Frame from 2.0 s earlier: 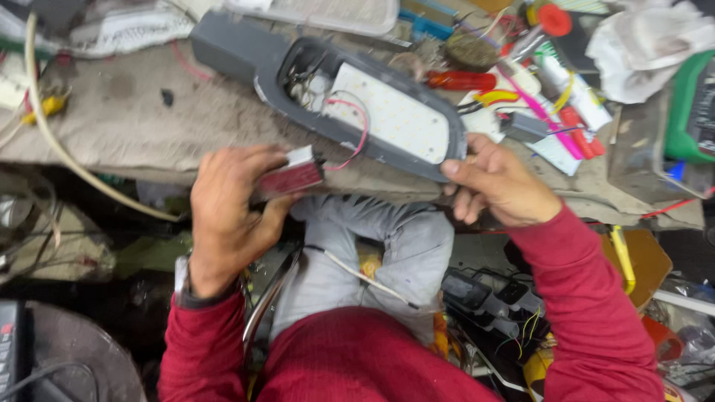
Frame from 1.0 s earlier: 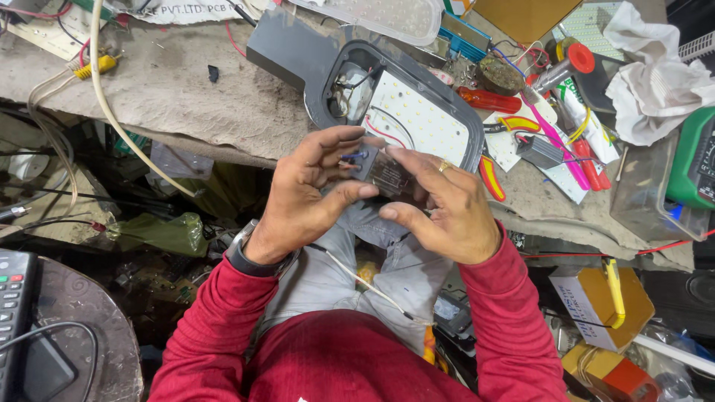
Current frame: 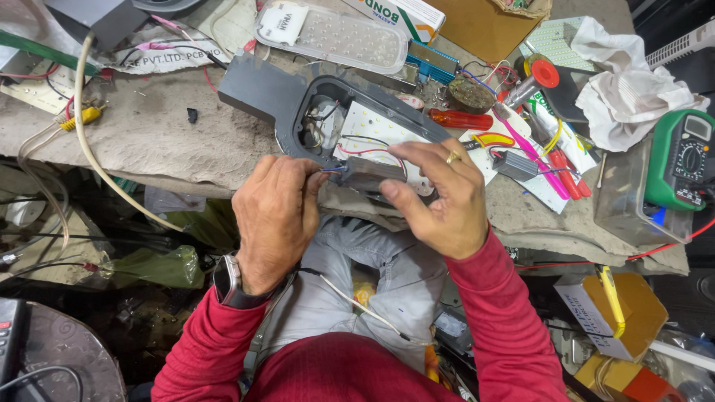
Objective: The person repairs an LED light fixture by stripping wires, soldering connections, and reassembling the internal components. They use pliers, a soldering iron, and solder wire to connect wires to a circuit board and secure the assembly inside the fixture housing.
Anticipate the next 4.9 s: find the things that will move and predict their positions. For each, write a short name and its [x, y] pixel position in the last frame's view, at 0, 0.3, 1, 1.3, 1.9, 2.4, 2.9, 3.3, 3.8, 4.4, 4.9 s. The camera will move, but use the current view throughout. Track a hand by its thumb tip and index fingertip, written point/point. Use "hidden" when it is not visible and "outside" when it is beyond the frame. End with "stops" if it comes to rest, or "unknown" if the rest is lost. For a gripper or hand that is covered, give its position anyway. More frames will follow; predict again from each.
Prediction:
grey LED light fixture: [344, 128] [344, 128] [344, 128] [344, 128] [344, 128] [350, 139] [345, 137] [343, 143] [340, 136] [343, 128] [344, 132]
small LED driver module with wires: [374, 175] [383, 177] [396, 218] [400, 220] [452, 167] [424, 190] stops
red and yellow handled pliers: [478, 145] [478, 145] [478, 145] [505, 171] [573, 132] [645, 193] [395, 363] [464, 246] [370, 134] [368, 133] [371, 140]
left hand: [322, 174]/[312, 173] [324, 179]/[322, 174] [343, 210]/[344, 202] [358, 210]/[364, 194] [434, 209]/[438, 200] [352, 117]/[342, 115] [332, 125]/[330, 124] [325, 126]/[323, 127] [328, 129]/[322, 129] [326, 124]/[321, 128] [331, 127]/[327, 126]
right hand: [386, 192]/[398, 152] [348, 203]/[356, 153] [487, 199]/[498, 174] [504, 189]/[525, 176] [621, 147]/[606, 157] outside/[665, 208] [373, 349]/[365, 337] [439, 283]/[458, 187] [369, 174]/[402, 120] [366, 172]/[392, 127] [367, 171]/[396, 136]

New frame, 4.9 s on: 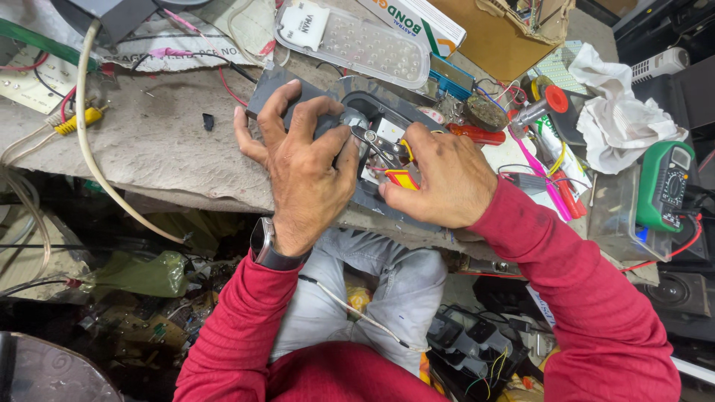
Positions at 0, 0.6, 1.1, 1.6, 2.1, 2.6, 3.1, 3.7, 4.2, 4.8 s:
red and yellow handled pliers: [394, 159] [392, 155] [390, 160] [378, 163] [381, 160] [464, 112] [405, 166] stops
right hand: [387, 189]/[416, 155] [382, 185]/[388, 159] [376, 175]/[373, 163] [370, 187]/[390, 152] [381, 179]/[375, 170] [460, 124]/[454, 113] [395, 169]/[406, 180] [392, 172]/[400, 184] [386, 178]/[398, 180] [386, 179]/[394, 181]

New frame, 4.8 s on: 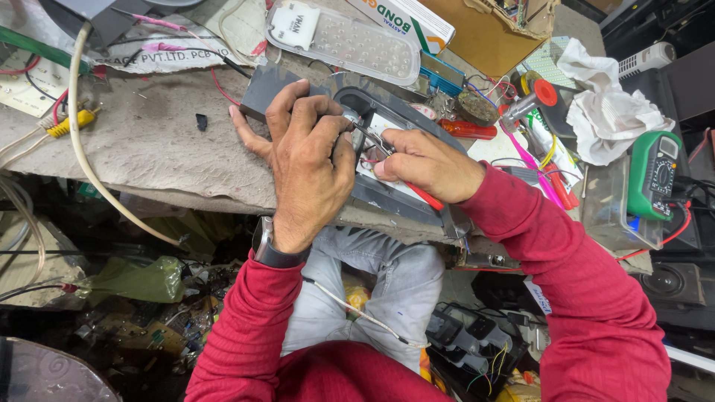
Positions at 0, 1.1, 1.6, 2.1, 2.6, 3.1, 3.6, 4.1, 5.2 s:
grey LED light fixture: [360, 142] [361, 146] [364, 151] [369, 149] [384, 185] [383, 146] stops
small LED driver module with wires: [455, 220] [455, 220] [455, 220] [411, 249] [384, 268] [485, 279] [469, 178] [443, 101] [417, 100]
red and yellow handled pliers: [391, 156] [609, 73] [527, 153] [541, 159] stops
left hand: [345, 137]/[348, 132] [350, 138]/[345, 139] [350, 128]/[351, 127] [325, 139]/[332, 134] [335, 158]/[333, 149] [462, 323]/[485, 304] [437, 159]/[430, 149] [405, 59]/[397, 58] [380, 98]/[365, 80]
right hand: [378, 168]/[386, 170] [627, 50]/[576, 54] [507, 153]/[548, 135] [526, 218]/[540, 206] [359, 268]/[359, 255] [479, 268]/[431, 216] [437, 185]/[442, 132] [421, 74]/[411, 70] [386, 114]/[383, 94]

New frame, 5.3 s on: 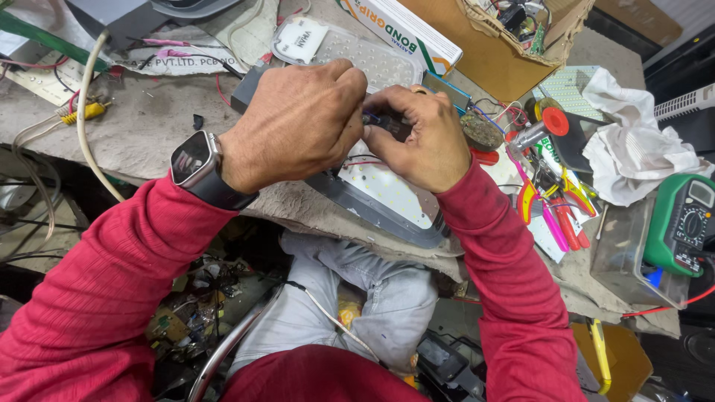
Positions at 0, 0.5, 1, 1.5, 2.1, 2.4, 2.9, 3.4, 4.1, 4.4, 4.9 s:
small LED driver module with wires: [389, 123] [393, 129] [382, 132] [372, 142] [370, 143] [362, 131] [363, 137] [363, 137] [362, 137] [360, 140] [366, 142]
left hand: [358, 113]/[342, 100] [356, 111]/[338, 113] [323, 119]/[340, 94] [316, 128]/[323, 116] [317, 132]/[322, 121] [324, 138]/[312, 123] [325, 123]/[305, 120] [305, 142]/[290, 134] [306, 127]/[301, 117] [316, 149]/[299, 137] [335, 127]/[307, 126]
right hand: [370, 133]/[369, 112] [371, 131]/[374, 119] [360, 133]/[360, 130] [352, 143]/[355, 141] [347, 144]/[352, 142] [338, 146]/[345, 116] [336, 140]/[335, 130] [338, 145]/[338, 136] [335, 146]/[340, 141] stops

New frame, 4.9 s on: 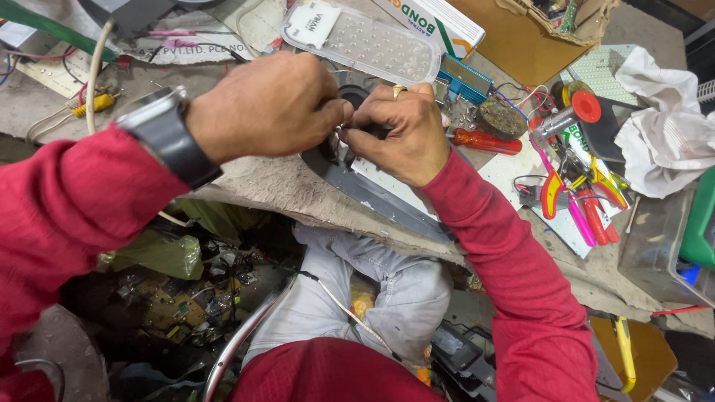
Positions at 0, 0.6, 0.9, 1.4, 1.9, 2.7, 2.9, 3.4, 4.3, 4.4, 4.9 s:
small LED driver module with wires: [377, 132] [375, 131] [381, 132] [376, 137] [378, 137] [378, 137] [380, 137] [385, 141] [380, 138] [375, 136] [417, 144]
left hand: [343, 116]/[314, 115] [334, 134]/[316, 122] [338, 110]/[311, 110] [343, 132]/[324, 123] [330, 123]/[327, 108] [323, 116]/[332, 104] [337, 137]/[333, 130] [340, 131]/[329, 129] [353, 123]/[316, 130] [356, 122]/[315, 128] [356, 111]/[314, 119]
right hand: [344, 140]/[348, 131] [349, 143]/[354, 133] [353, 139]/[357, 133] [353, 145]/[361, 135] [351, 142]/[359, 137] [353, 145]/[360, 138] [354, 143]/[358, 133] [355, 146]/[360, 138] [352, 143]/[358, 132] [353, 143]/[359, 129] [536, 60]/[539, 55]

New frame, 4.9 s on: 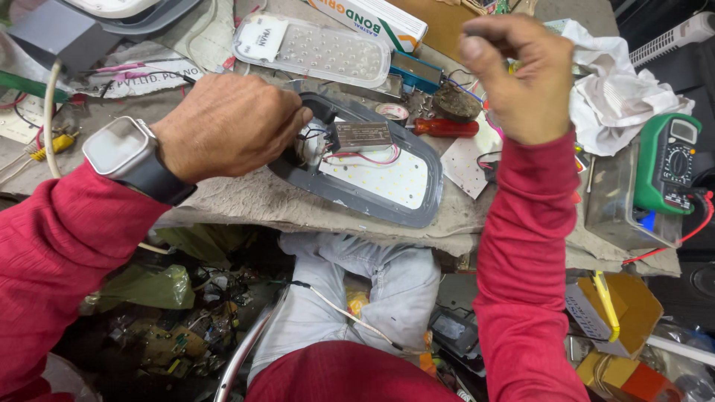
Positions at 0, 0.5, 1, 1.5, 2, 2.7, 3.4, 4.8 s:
red spool of solder wire: [519, 90] [519, 90] [553, 80] [537, 76] [469, 102] [371, 97] [382, 169] hidden
round tin of soldering flux: [456, 104] [456, 104] [456, 104] hidden hidden [457, 96] [465, 123] [449, 61]
left hand: [304, 115]/[266, 130] [362, 88]/[337, 81] [496, 135]/[488, 106] [522, 138]/[548, 40] [475, 155]/[500, 112] [389, 117]/[389, 102] [404, 161]/[393, 157] [330, 193]/[311, 194]
right hand: [462, 37]/[466, 32] [621, 114]/[645, 109] [552, 87]/[574, 58] [569, 102]/[612, 51] [508, 122]/[502, 121] [435, 115]/[479, 93] [436, 149]/[496, 73] unknown

